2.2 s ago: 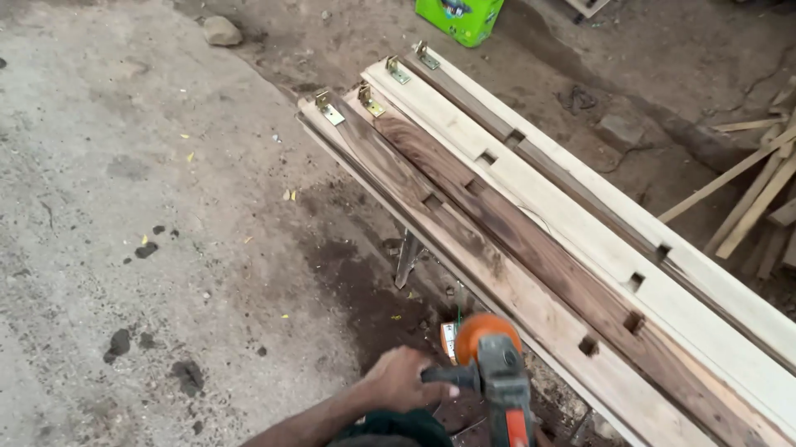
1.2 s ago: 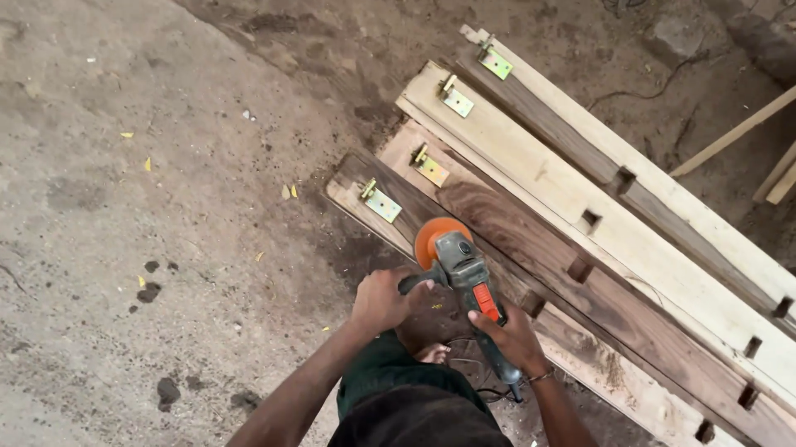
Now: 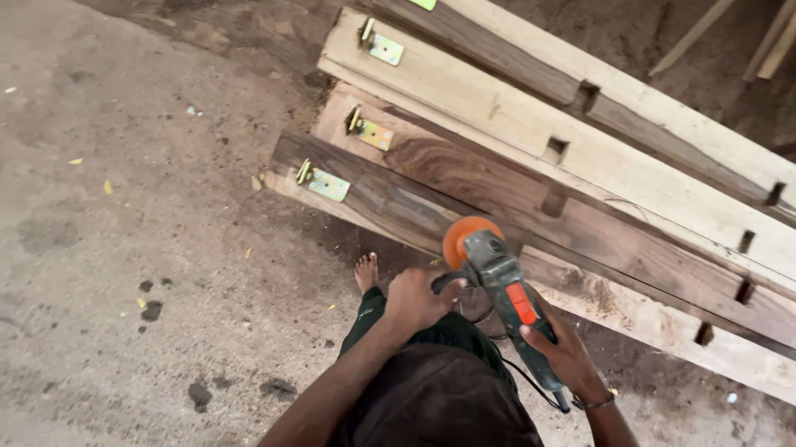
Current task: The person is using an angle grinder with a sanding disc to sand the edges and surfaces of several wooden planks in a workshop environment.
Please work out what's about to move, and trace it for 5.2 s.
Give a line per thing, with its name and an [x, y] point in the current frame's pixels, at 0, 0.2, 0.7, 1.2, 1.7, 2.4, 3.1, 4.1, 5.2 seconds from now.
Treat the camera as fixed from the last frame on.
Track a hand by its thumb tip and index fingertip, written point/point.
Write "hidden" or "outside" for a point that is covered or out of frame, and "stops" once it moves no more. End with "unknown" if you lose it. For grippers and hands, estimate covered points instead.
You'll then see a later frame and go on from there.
angle grinder with orange sanding disc: [504, 279] [470, 264] [429, 238] [507, 266] [552, 289] [421, 214] [402, 249] [491, 296] [505, 317]
left hand: [459, 283]/[449, 275] [432, 276]/[422, 267] [388, 253]/[378, 247] [465, 270]/[451, 260] [510, 285]/[498, 276] [377, 226]/[367, 220] [358, 268]/[349, 259] [445, 294]/[437, 284] [466, 313]/[455, 302]
right hand: [521, 324]/[530, 288] [492, 310]/[503, 272] [460, 283]/[466, 240] [523, 315]/[534, 274] [563, 334]/[572, 296] [449, 254]/[454, 215] [432, 292]/[438, 247] [505, 344]/[518, 306] [525, 372]/[536, 334]

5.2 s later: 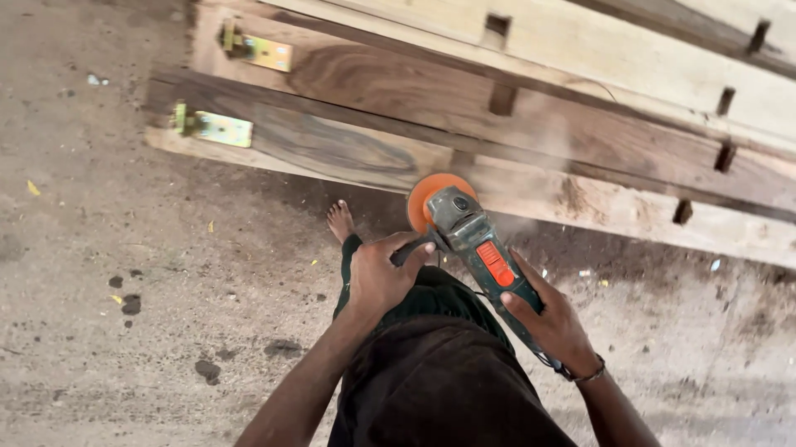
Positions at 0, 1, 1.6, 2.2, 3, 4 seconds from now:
angle grinder with orange sanding disc: [476, 242] [558, 252] [344, 140] [470, 198] [461, 223] [592, 266]
left hand: [429, 246]/[418, 236] [519, 248]/[501, 235] [291, 160]/[283, 152] [416, 204]/[408, 191] [416, 230]/[409, 217] [557, 267]/[541, 252]
right hand: [504, 296]/[516, 252] [568, 304]/[574, 269] [389, 196]/[398, 147] [496, 255]/[508, 214] [480, 276]/[488, 231] [610, 320]/[617, 280]

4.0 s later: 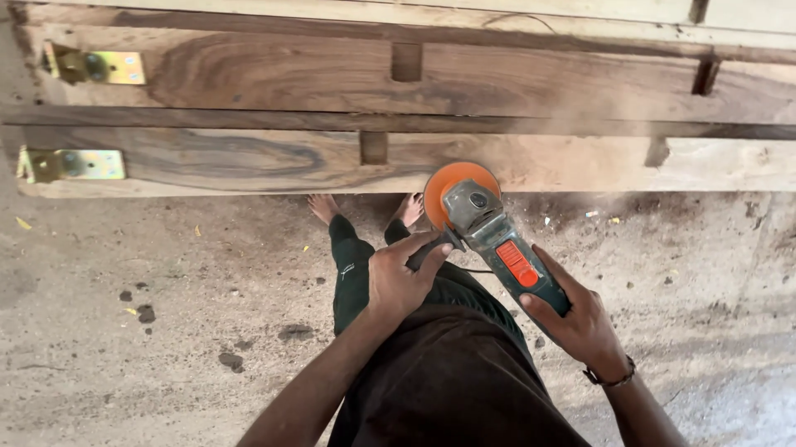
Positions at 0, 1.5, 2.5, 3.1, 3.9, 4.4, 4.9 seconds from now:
angle grinder with orange sanding disc: [496, 240] [496, 193] [565, 199] [633, 208] [526, 216] [615, 240] [694, 240]
left hand: [447, 247]/[436, 233] [459, 200]/[444, 187] [528, 208]/[509, 200] [598, 208]/[573, 203] [486, 230]/[475, 231] [588, 245]/[570, 234] [665, 236]/[639, 215]
right hand: [523, 296]/[540, 249] [515, 249]/[521, 209] [594, 259]/[604, 217] [648, 261]/[650, 225] [565, 270]/[570, 225] [638, 296]/[643, 258] [705, 294]/[702, 261]

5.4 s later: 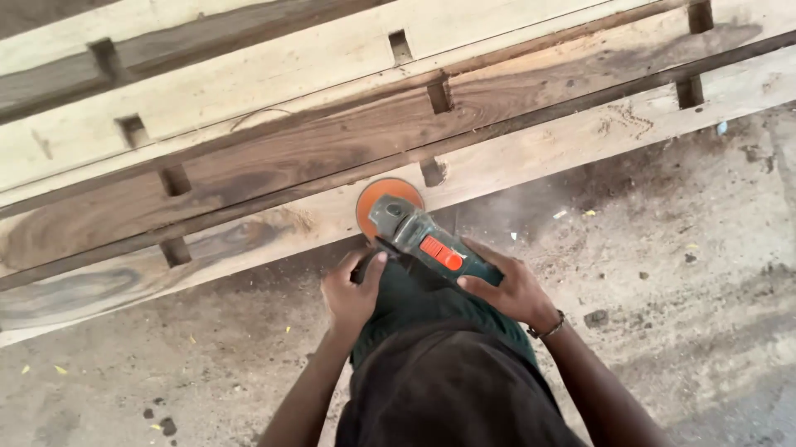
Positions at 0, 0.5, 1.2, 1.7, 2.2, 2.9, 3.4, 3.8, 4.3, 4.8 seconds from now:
angle grinder with orange sanding disc: [420, 237] [494, 214] [550, 191] [647, 164] [549, 173] [637, 186] [595, 185] [511, 212] [670, 193] [579, 188]
left hand: [386, 251]/[377, 242] [452, 218]/[442, 208] [511, 201]/[494, 199] [609, 169]/[586, 164] [516, 185]/[508, 180] [599, 193]/[576, 185] [559, 199]/[542, 195] [483, 236]/[474, 232] [634, 198]/[611, 193] [549, 203]/[537, 202]
right hand: [464, 280]/[471, 233] [517, 261]/[532, 228] [585, 241]/[592, 205] [683, 214]/[681, 182] [584, 221]/[581, 187] [675, 238]/[679, 202] [631, 237]/[629, 203] [570, 253]/[559, 211] [708, 243]/[708, 216] [636, 224]/[630, 181]

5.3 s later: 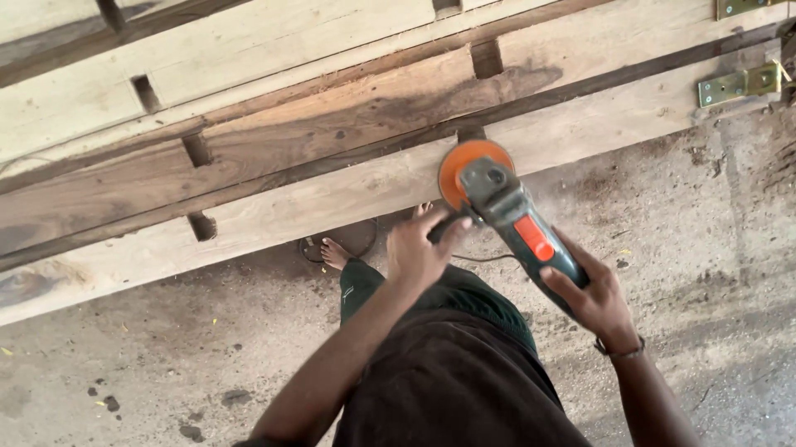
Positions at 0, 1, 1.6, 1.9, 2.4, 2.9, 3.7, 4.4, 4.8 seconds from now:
angle grinder with orange sanding disc: [512, 215] [553, 239] [470, 238] [516, 233] [590, 213] [594, 213] [559, 176] [615, 150] [547, 150]
left hand: [465, 226]/[454, 219] [507, 245]/[498, 233] [433, 248]/[420, 243] [476, 233]/[458, 222] [566, 196]/[540, 180] [576, 192]/[547, 182] [529, 159]/[503, 153] [581, 127]/[550, 113] [512, 131]/[489, 122]
right hand: [549, 274]/[561, 233] [588, 303]/[597, 261] [507, 291]/[520, 251] [536, 293]/[549, 255] [585, 274]/[597, 243] [588, 276]/[598, 248] [566, 240]/[575, 207] [615, 214]/[621, 188] [562, 214]/[567, 182]

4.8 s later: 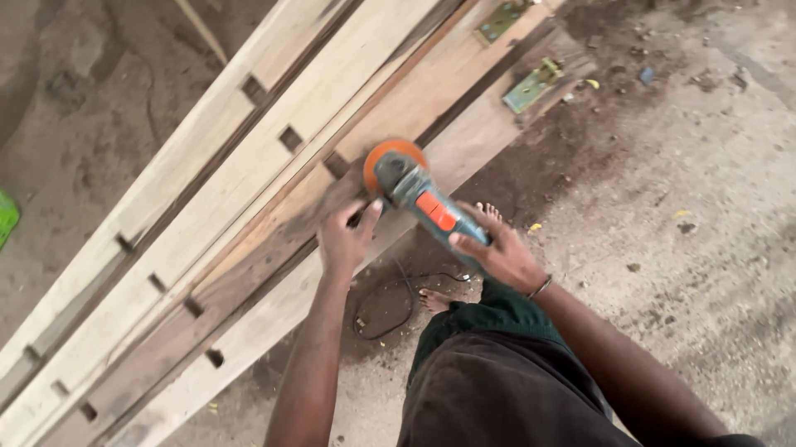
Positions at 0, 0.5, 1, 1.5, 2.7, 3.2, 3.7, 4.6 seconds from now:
angle grinder with orange sanding disc: [419, 196] [430, 218] [498, 200] [410, 216] [386, 258] [343, 324] [321, 294] [356, 405]
left hand: [379, 205]/[369, 202] [387, 230]/[381, 227] [454, 205]/[439, 204] [369, 233]/[364, 231] [347, 281]/[339, 274] [292, 367]/[291, 355] [204, 408]/[195, 396] [222, 392]/[208, 375]
right hand: [455, 241]/[463, 203] [465, 263]/[472, 222] [528, 254]/[535, 220] [449, 265]/[457, 225] [427, 301]/[434, 260] [372, 354]/[370, 297] [347, 346]/[337, 306] [335, 432]/[347, 394]

